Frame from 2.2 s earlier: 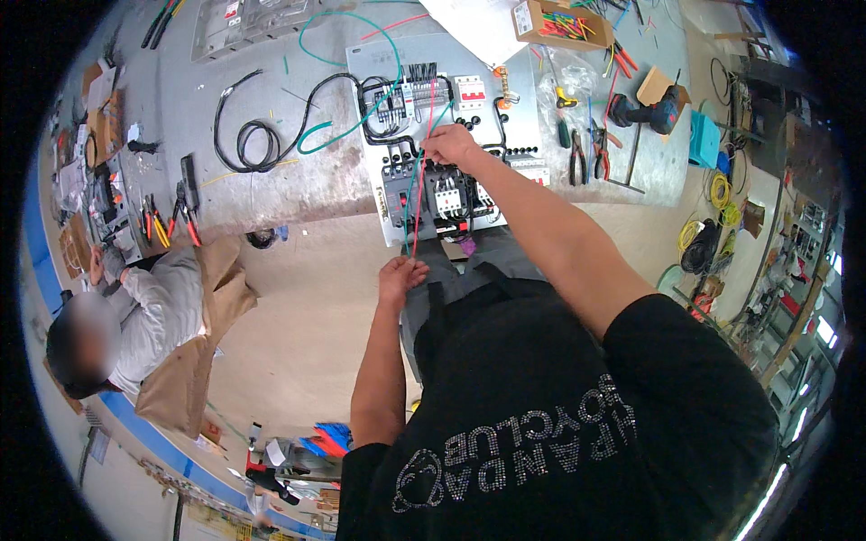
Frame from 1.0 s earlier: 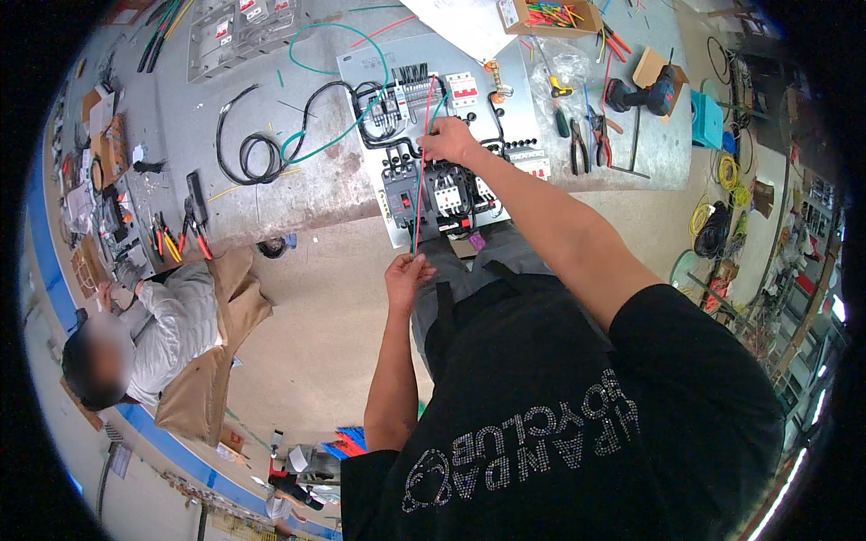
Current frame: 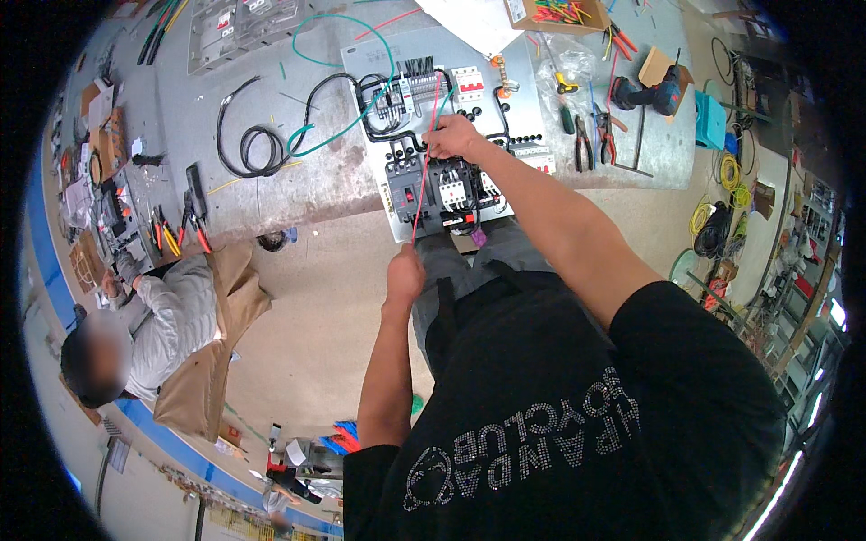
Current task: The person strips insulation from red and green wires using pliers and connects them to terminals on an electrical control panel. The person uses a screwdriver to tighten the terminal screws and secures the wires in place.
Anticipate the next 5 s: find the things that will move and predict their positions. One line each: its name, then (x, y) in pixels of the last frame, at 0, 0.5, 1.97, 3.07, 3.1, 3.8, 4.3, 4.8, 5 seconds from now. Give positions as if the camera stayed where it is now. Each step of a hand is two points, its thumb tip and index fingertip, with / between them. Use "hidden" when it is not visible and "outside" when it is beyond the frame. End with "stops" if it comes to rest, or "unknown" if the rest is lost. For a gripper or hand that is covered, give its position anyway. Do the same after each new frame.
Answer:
straight red wire: (428, 156) (426, 155) (421, 155) (424, 150) (424, 149) (436, 106) (495, 68) (533, 133) (546, 150)
straight green wire: (426, 161) (426, 159) (427, 159) (424, 156) (423, 154) (441, 115) (506, 70) (538, 132) (549, 147)
left hand: (414, 254)/(413, 253) (421, 248)/(426, 254) (427, 244)/(432, 251) (415, 252)/(419, 260) (413, 252)/(416, 260) (435, 219)/(449, 227) (473, 182)/(479, 201) (485, 214)/(485, 232) (476, 247)/(476, 262)
right hand: (422, 137)/(429, 140) (421, 134)/(426, 141) (420, 142)/(418, 139) (413, 92)/(418, 114) (413, 89)/(419, 112) (423, 154)/(423, 177) (485, 93)/(464, 118) (548, 68)/(539, 85) (590, 62)/(583, 76)

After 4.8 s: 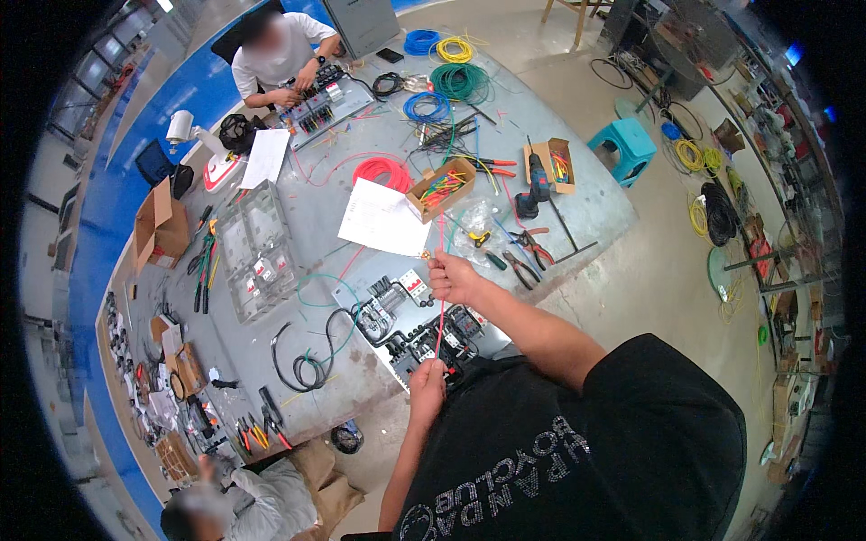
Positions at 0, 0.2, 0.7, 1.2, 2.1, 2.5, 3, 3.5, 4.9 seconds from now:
straight red wire: (442, 298) (456, 302) (446, 300) (457, 291) (410, 305) (465, 289) (472, 268) (473, 290) (472, 278)
straight green wire: (445, 295) (457, 299) (450, 293) (460, 277) (514, 206) (473, 291) (487, 280) (492, 287) (490, 277)
left hand: (437, 362)/(445, 373) (441, 385)/(449, 394) (450, 382)/(461, 392) (468, 357)/(482, 360) (424, 374)/(436, 379) (445, 355)/(456, 364) (454, 351)/(460, 361) (451, 360)/(453, 368) (455, 362)/(463, 371)
right hand: (434, 248)/(432, 265) (459, 221)/(456, 237) (488, 208)/(461, 224) (461, 300)/(458, 316) (531, 220)/(529, 230) (483, 257)/(479, 269) (493, 242)/(498, 255) (498, 249)/(503, 258) (500, 229)/(500, 237)

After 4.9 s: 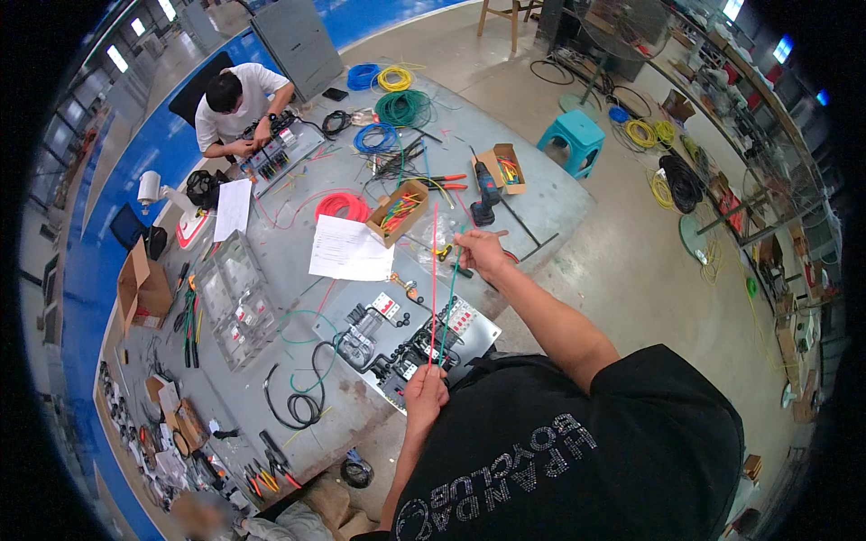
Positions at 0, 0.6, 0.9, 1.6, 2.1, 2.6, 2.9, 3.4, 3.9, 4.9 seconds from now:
straight red wire: (434, 284) (385, 293) (398, 288) (392, 298) (415, 303) (426, 329) (417, 330) (408, 294) (419, 324) (408, 339)
straight green wire: (453, 281) (402, 276) (403, 276) (396, 303) (414, 285) (437, 236) (427, 249) (409, 273) (422, 266) (413, 262)
left hand: (434, 367)/(443, 375) (412, 361)/(428, 363) (416, 368)/(435, 367) (418, 380)/(436, 382) (423, 391)/(438, 396) (419, 416)/(433, 420) (414, 412)/(424, 413) (418, 381)/(426, 381) (420, 402)/(427, 402) (412, 398)/(419, 397)
right hand: (456, 235)/(458, 243) (406, 299)/(406, 306) (401, 302)/(404, 304) (411, 371)/(413, 366) (409, 327)/(414, 327) (426, 246)/(428, 248) (416, 265)/(417, 268) (403, 326)/(405, 331) (418, 270)/(417, 276) (407, 293)/(404, 297)

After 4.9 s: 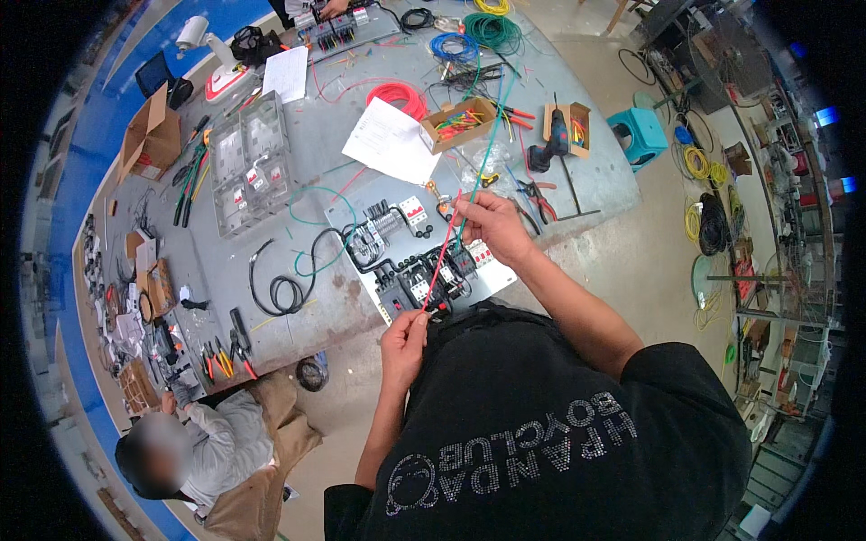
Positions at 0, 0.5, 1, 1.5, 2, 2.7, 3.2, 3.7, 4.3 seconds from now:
straight red wire: (444, 252) (445, 264) (449, 268) (460, 265) (429, 235) (437, 237) (445, 252) (453, 257) (457, 262)
straight green wire: (482, 173) (495, 171) (497, 183) (519, 173) (450, 197) (474, 193) (480, 234) (486, 233) (489, 238)
left hand: (424, 317)/(430, 318) (426, 320)/(435, 323) (428, 323)/(436, 331) (422, 335)/(429, 347) (436, 290)/(447, 297) (433, 312)/(438, 317) (429, 346)/(431, 352) (436, 342)/(441, 348) (436, 347)/(441, 353)
right hand: (463, 202)/(456, 206) (468, 198)/(464, 200) (476, 202)/(474, 203) (495, 197)/(492, 198) (439, 271)/(436, 271) (457, 226)/(460, 229) (495, 187)/(499, 192) (506, 183)/(503, 181) (515, 173)/(512, 180)

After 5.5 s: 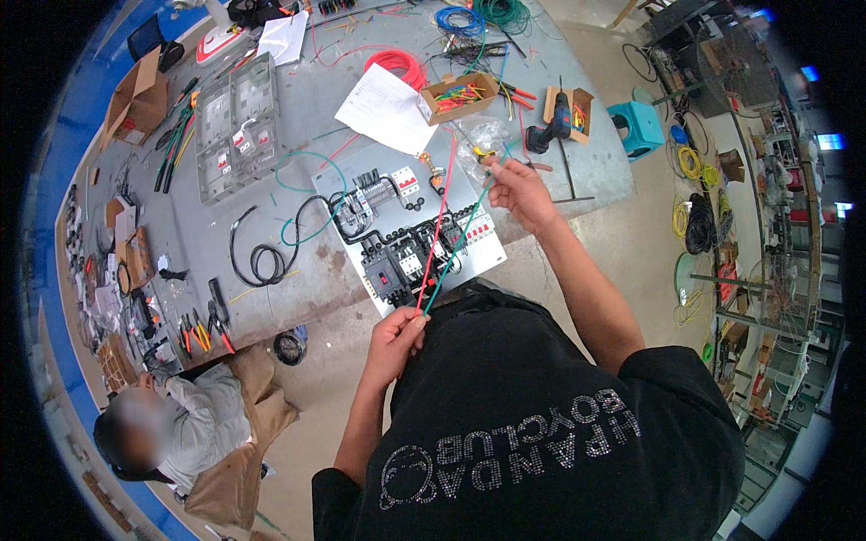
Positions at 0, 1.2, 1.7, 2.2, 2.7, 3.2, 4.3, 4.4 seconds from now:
straight red wire: (440, 220) (435, 261) (451, 230) (456, 212) (454, 209) (453, 180) (400, 243) (388, 247)
straight green wire: (478, 207) (458, 210) (455, 205) (460, 194) (459, 189) (455, 172) (450, 219) (468, 210)
left hand: (421, 318)/(428, 321) (410, 323)/(429, 313) (437, 310)/(438, 324) (447, 310)/(448, 317) (439, 306)/(446, 314) (450, 294)/(453, 303) (369, 310)/(378, 308) (361, 311)/(369, 310)
right hand: (496, 167)/(485, 166) (455, 210)/(448, 218) (451, 220)/(444, 228) (453, 223)/(448, 230) (449, 223)/(443, 230) (451, 212)/(442, 216) (450, 209)/(452, 219) (467, 206)/(470, 215)

